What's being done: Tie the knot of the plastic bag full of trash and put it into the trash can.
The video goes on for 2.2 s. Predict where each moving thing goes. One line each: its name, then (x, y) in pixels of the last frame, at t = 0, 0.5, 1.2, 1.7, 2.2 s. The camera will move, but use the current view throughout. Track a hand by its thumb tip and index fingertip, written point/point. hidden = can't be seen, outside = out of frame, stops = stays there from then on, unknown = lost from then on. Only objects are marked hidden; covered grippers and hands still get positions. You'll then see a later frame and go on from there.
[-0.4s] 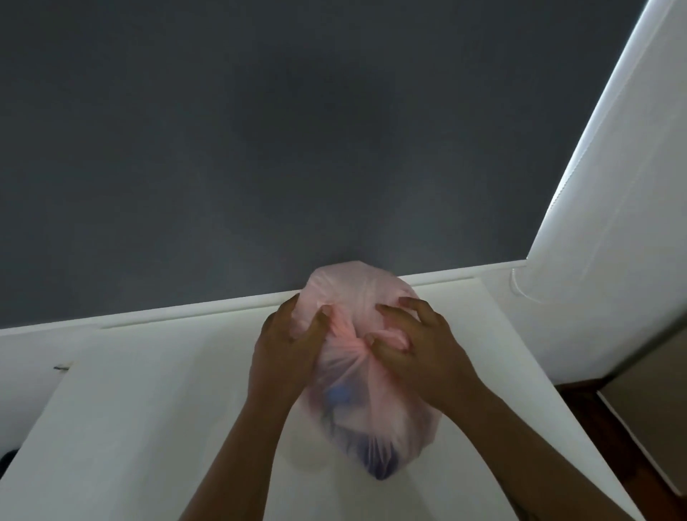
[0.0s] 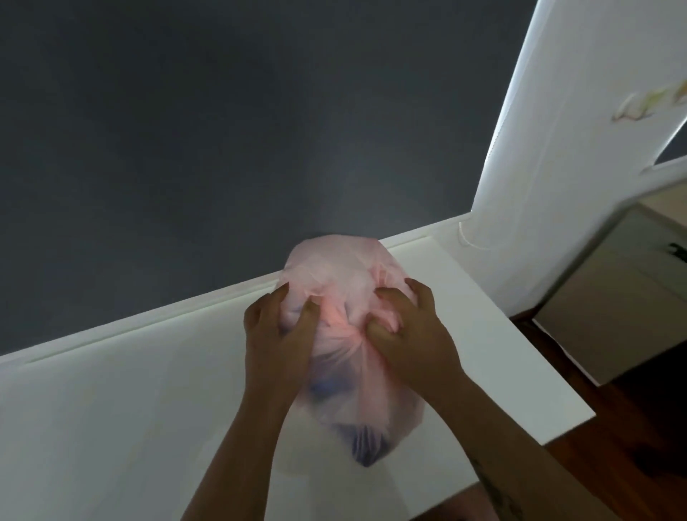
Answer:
pink plastic trash bag: (349, 344) (593, 337) outside (632, 326) (572, 354)
left hand: (317, 293)/(297, 289) (571, 286)/(524, 263) outside/(662, 283) (616, 304)/(586, 298) (562, 329)/(543, 337)
right hand: (367, 315)/(378, 288) (633, 324)/(631, 291) outside (646, 315)/(641, 308) (577, 343)/(571, 339)

